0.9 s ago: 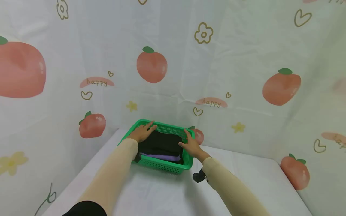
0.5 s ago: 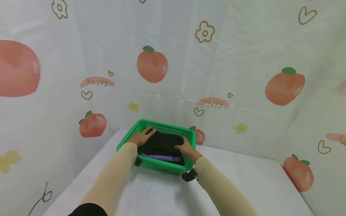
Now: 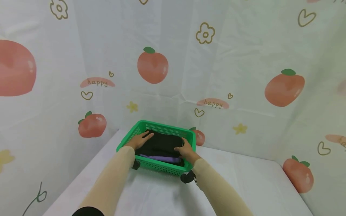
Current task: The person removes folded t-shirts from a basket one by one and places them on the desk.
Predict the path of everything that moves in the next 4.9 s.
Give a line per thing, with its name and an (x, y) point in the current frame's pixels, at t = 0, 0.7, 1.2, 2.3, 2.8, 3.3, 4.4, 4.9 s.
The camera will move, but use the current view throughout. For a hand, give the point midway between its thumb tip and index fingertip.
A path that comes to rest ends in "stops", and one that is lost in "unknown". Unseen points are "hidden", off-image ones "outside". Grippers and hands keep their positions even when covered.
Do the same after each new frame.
folded black t-shirt: (161, 143) (162, 142) (161, 140) (189, 134) (201, 139) (211, 142) (230, 156) (229, 163)
left hand: (148, 133) (147, 139) (147, 135) (173, 129) (185, 132) (195, 135) (214, 147) (212, 155)
right hand: (176, 144) (173, 144) (174, 141) (204, 136) (217, 140) (227, 144) (245, 159) (245, 166)

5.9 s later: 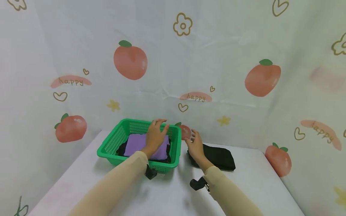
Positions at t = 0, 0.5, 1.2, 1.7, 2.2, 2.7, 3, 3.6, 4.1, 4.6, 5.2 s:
folded purple t-shirt: (144, 146) (144, 146) (144, 146) (145, 148) (146, 148) (147, 149) (147, 148) (145, 147) (144, 145) (150, 144) (160, 152)
left hand: (167, 123) (132, 127) (133, 134) (135, 135) (138, 139) (137, 144) (135, 144) (133, 142) (132, 139) (139, 137) (149, 143)
right hand: (188, 134) (162, 134) (160, 141) (158, 145) (157, 147) (156, 148) (157, 147) (157, 144) (158, 141) (166, 139) (178, 148)

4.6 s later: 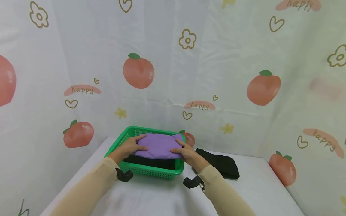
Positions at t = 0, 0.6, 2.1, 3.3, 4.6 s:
folded purple t-shirt: (159, 146) (169, 154) (186, 169) (216, 181) (253, 190)
left hand: (145, 142) (154, 148) (168, 165) (196, 176) (232, 185)
right hand: (171, 145) (182, 153) (200, 170) (231, 181) (267, 189)

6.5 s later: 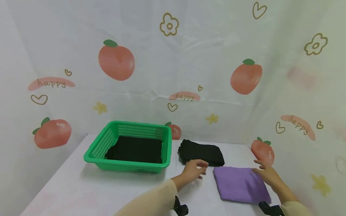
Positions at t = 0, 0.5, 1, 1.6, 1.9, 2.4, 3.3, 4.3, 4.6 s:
folded black t-shirt: (135, 150) (135, 150) (135, 150) (135, 150) (139, 150) (138, 150) (137, 150) (137, 145) (137, 142)
left hand: (206, 169) (161, 137) (126, 138) (123, 143) (123, 143) (123, 145) (124, 148) (121, 141) (120, 137)
right hand: (253, 166) (188, 146) (150, 146) (148, 147) (148, 148) (150, 148) (150, 149) (151, 139) (153, 135)

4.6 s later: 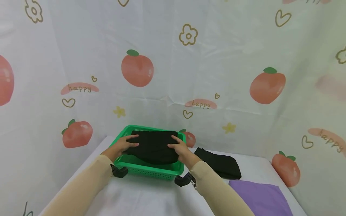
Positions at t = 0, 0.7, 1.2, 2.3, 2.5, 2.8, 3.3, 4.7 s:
folded black t-shirt: (153, 146) (163, 150) (172, 158) (191, 167) (195, 169) (205, 175) (214, 181) (212, 194)
left hand: (136, 141) (145, 145) (153, 151) (172, 162) (175, 164) (183, 169) (193, 177) (189, 191)
right hand: (168, 141) (180, 145) (190, 153) (211, 164) (214, 166) (224, 171) (235, 180) (230, 197)

